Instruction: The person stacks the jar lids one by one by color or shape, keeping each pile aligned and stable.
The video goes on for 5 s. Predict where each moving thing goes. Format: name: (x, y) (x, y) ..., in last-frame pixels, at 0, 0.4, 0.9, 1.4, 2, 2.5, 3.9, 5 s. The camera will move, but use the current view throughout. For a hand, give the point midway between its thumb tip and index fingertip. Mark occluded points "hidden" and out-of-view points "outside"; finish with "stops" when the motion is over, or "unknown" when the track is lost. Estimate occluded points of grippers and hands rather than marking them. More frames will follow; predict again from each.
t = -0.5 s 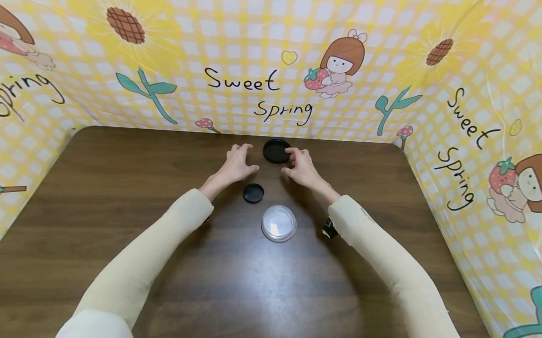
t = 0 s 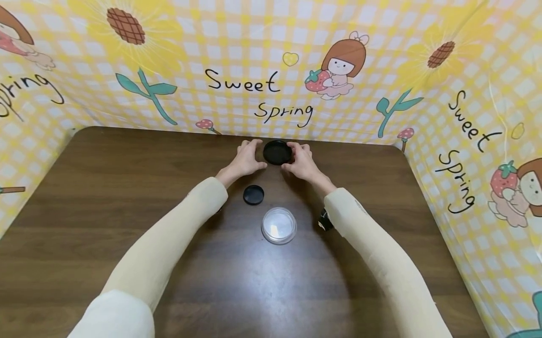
large black jar lid: (277, 152) (277, 152) (278, 152) (275, 155) (276, 163) (279, 171) (279, 178) (279, 179)
left hand: (256, 152) (261, 150) (263, 151) (262, 155) (261, 162) (263, 170) (264, 179) (244, 186)
right hand: (276, 155) (276, 152) (275, 152) (273, 155) (272, 162) (276, 170) (277, 179) (251, 191)

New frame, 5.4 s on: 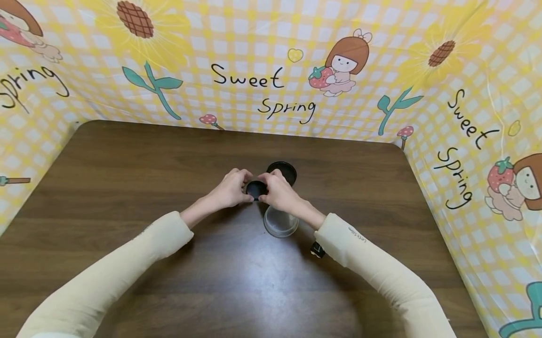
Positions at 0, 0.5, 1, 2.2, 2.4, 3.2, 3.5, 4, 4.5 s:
small black jar lid: (257, 190) (255, 190) (256, 188) (273, 176) (275, 174) (280, 172) stops
left hand: (244, 188) (242, 189) (244, 187) (261, 176) (263, 174) (269, 171) stops
right hand: (250, 188) (250, 188) (251, 185) (268, 175) (270, 174) (276, 171) stops

